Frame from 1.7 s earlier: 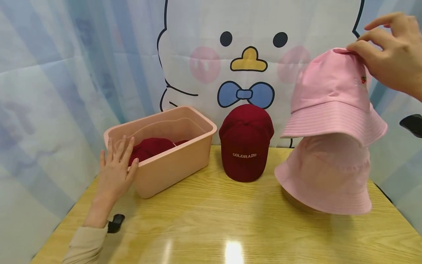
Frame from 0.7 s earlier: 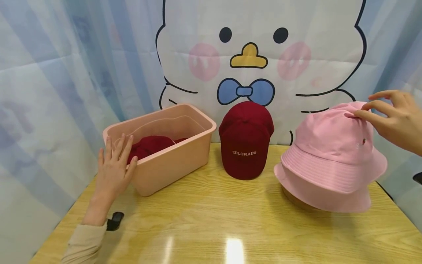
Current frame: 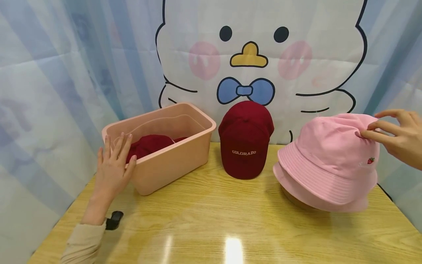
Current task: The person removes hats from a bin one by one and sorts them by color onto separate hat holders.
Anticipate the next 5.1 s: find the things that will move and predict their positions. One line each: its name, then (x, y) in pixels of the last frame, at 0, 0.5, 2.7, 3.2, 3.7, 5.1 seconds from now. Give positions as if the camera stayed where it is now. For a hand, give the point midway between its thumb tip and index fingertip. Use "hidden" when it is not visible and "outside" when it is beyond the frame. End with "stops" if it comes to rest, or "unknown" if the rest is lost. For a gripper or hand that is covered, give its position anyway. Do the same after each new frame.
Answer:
pink bucket hat with strawberry: (331, 157) (332, 156) (327, 169) stops
left hand: (137, 145) (160, 143) (276, 168) (271, 168) (259, 162) (122, 141)

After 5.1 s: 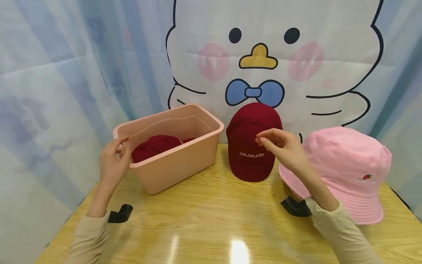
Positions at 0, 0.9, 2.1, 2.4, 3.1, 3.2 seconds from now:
dark red Colorado cap: (158, 147) (158, 147) (154, 147) (159, 142) (172, 107) (173, 100)
right hand: (258, 139) (165, 133) (159, 138) (167, 129) (176, 80) (178, 70)

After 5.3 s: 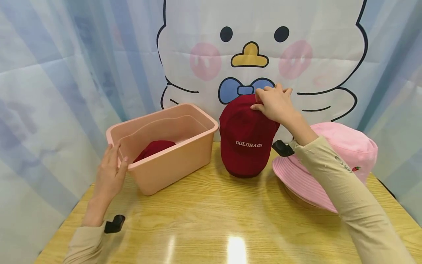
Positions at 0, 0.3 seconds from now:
dark red Colorado cap: (248, 133) (249, 117)
right hand: (257, 104) (256, 79)

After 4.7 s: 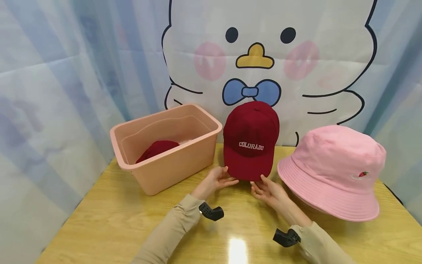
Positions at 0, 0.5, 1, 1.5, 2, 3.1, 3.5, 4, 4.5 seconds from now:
dark red Colorado cap: (158, 149) (158, 149) (158, 149) (158, 149) (158, 149) (147, 152) (159, 141) (173, 132) hidden
left hand: (231, 169) (208, 156) (168, 136) (139, 143) (137, 147) stops
right hand: (259, 176) (236, 168) (211, 133) (185, 130) (156, 141) (154, 151) (170, 140) (180, 122) unknown

